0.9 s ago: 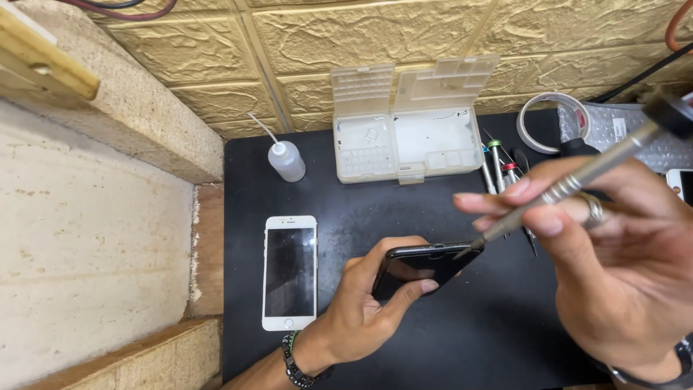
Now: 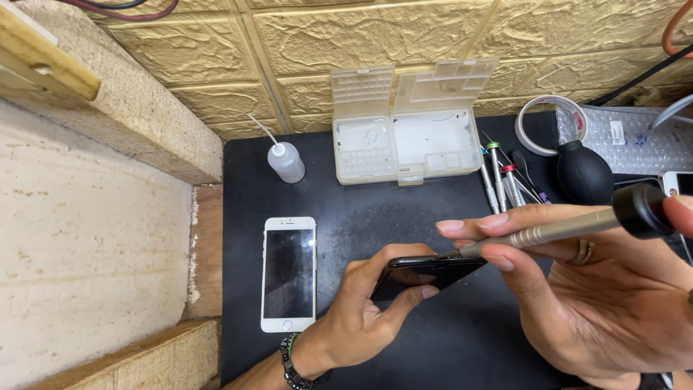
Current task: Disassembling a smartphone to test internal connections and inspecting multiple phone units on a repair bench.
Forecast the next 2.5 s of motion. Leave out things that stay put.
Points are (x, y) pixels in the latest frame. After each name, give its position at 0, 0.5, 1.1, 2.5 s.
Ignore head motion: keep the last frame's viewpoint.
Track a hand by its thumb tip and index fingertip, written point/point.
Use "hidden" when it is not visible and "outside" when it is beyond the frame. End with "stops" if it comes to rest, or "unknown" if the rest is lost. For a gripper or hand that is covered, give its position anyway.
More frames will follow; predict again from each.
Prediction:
silver screwdriver with black cap: (568, 229) (527, 222) (527, 219) (537, 214)
right hand: (498, 248)/(612, 204) (493, 241)/(504, 203) (473, 245)/(621, 174) (498, 249)/(616, 166)

